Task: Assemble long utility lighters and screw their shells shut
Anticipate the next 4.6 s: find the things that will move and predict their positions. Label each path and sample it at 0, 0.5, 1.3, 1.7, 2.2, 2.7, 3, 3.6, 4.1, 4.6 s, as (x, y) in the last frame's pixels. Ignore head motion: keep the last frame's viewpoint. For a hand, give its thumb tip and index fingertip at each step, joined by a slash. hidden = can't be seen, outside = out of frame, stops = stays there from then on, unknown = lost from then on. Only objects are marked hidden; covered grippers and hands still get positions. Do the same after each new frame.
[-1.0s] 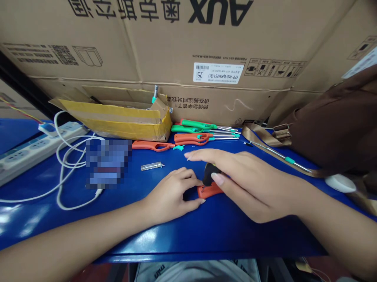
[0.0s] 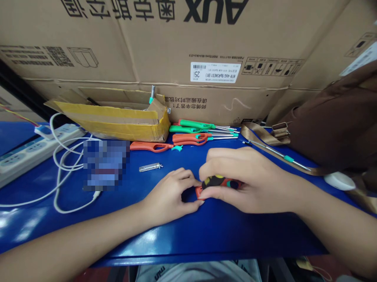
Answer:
black and yellow screwdriver: (213, 182) (212, 170) (214, 183) (210, 181) (211, 170) (216, 173) (220, 166) (227, 158) stops
orange utility lighter: (221, 185) (218, 190) (221, 188) (220, 188) (216, 191) (224, 197) (228, 196) (211, 192) (203, 175) (198, 162)
left hand: (201, 201)/(202, 192) (200, 201)/(204, 189) (200, 200)/(200, 194) (200, 201)/(201, 193) (200, 201)/(203, 192) (202, 201)/(204, 190) (203, 201)/(202, 192) (201, 203)/(203, 185) (194, 181)/(195, 175) (188, 168)/(191, 165)
right hand: (204, 192)/(205, 188) (200, 173)/(206, 165) (199, 193)/(207, 182) (202, 191)/(206, 184) (200, 175)/(191, 159) (205, 183)/(208, 171) (209, 166)/(213, 160) (229, 163)/(225, 160) (236, 154)/(232, 156) (247, 150)/(241, 151)

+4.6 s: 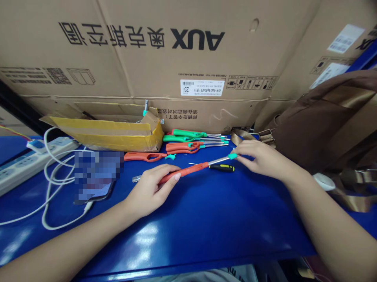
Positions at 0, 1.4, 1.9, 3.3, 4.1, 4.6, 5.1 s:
orange utility lighter: (190, 170) (193, 187) (191, 185) (193, 189) stops
orange utility lighter: (187, 147) (187, 147) (187, 147) (184, 152) (187, 184) (196, 186) (195, 180)
left hand: (179, 176)/(183, 173) (194, 186)/(180, 208) (191, 185)/(180, 203) (175, 166)/(176, 150) (187, 180)/(188, 196) (190, 197)/(191, 191) (186, 191)/(188, 177)
right hand: (235, 157)/(230, 157) (217, 184)/(216, 189) (212, 186)/(214, 187) (244, 140)/(237, 140) (216, 176)/(203, 176) (212, 157)/(208, 158) (217, 141)/(217, 135)

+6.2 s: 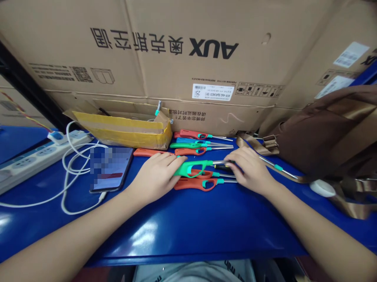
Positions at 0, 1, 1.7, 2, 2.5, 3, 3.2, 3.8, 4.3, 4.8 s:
green utility lighter: (193, 168) (200, 182) (197, 192) (199, 196) (196, 200) (185, 205) (185, 205) (185, 209) (195, 203) (196, 205)
left hand: (179, 170)/(185, 161) (202, 191)/(200, 192) (205, 198)/(198, 206) (204, 203)/(197, 212) (201, 207)/(193, 212) (208, 208)/(195, 218) (209, 208)/(197, 222) (210, 211)/(199, 224) (203, 209)/(198, 209) (201, 209)/(195, 208)
right hand: (227, 163)/(225, 163) (218, 180)/(218, 173) (217, 188)/(210, 186) (219, 191)/(212, 191) (218, 194)/(211, 195) (217, 193)/(209, 192) (216, 195)/(209, 194) (215, 197)/(210, 196) (209, 200)/(209, 195) (208, 201)/(206, 199)

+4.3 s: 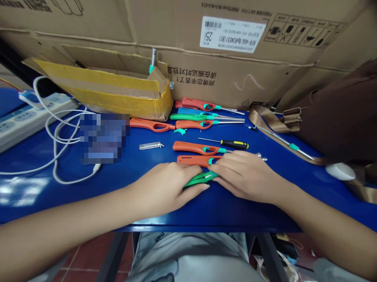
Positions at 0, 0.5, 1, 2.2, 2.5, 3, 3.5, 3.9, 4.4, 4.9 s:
left hand: (205, 186)/(199, 185) (202, 186)/(195, 184) (202, 182)/(204, 170) (199, 178)/(202, 170) (199, 181)/(200, 173) (201, 183)/(200, 175) (201, 180)/(201, 177) (201, 180)/(199, 181) (201, 183)/(199, 181) (201, 184)/(198, 184)
right hand: (213, 178)/(212, 172) (211, 179)/(208, 176) (218, 171)/(215, 163) (230, 167)/(230, 167) (230, 170)/(228, 171) (225, 176)/(226, 170) (227, 171)/(226, 169) (228, 168)/(226, 168) (223, 178)/(231, 179) (220, 178)/(227, 177)

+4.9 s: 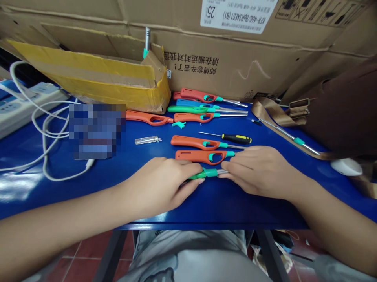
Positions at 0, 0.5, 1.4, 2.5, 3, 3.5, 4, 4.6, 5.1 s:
orange utility lighter: (206, 157) (206, 157) (206, 157) (207, 160) (208, 167) (206, 113) (204, 95) (200, 95) (200, 95)
orange utility lighter: (201, 143) (201, 143) (201, 143) (207, 141) (210, 160) (208, 105) (204, 111) (199, 107) (199, 107)
green utility lighter: (197, 175) (200, 172) (198, 189) (202, 150) (206, 155) (213, 93) (206, 103) (201, 100) (201, 100)
left hand: (201, 181)/(198, 181) (202, 178)/(194, 179) (209, 194)/(209, 186) (195, 162)/(199, 140) (186, 173)/(195, 152) (192, 117)/(196, 99) unknown
right hand: (222, 175)/(229, 173) (216, 173)/(214, 165) (209, 191)/(203, 187) (229, 152)/(228, 146) (233, 160)/(225, 152) (229, 110)/(228, 104) (222, 109)/(221, 98) (207, 129)/(206, 123) (202, 126)/(201, 117)

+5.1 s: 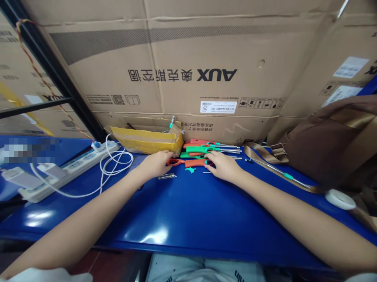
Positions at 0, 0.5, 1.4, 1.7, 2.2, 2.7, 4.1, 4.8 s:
orange lighter shell half: (173, 161) (169, 154) (211, 198) (209, 195) (210, 198) (226, 172) (219, 173) (219, 173)
orange lighter shell half: hidden (168, 157) (211, 201) (209, 199) (210, 201) (215, 196) (209, 193) (209, 178)
metal nozzle tube with teal collar and wires: (283, 174) (272, 169) (255, 181) (244, 183) (252, 186) (252, 186) (242, 186) (237, 186)
left hand: (170, 165)/(174, 161) (166, 157)/(167, 158) (202, 205)/(203, 197) (199, 201)/(200, 193) (202, 204)/(206, 198) (202, 201)/(207, 176) (201, 196)/(204, 190) (196, 182)/(201, 181)
right hand: (206, 165)/(205, 158) (257, 165)/(259, 160) (243, 180)/(246, 181) (231, 187)/(230, 183) (218, 205)/(219, 194) (229, 176)/(232, 177) (238, 189)/(239, 189) (234, 179)/(233, 177)

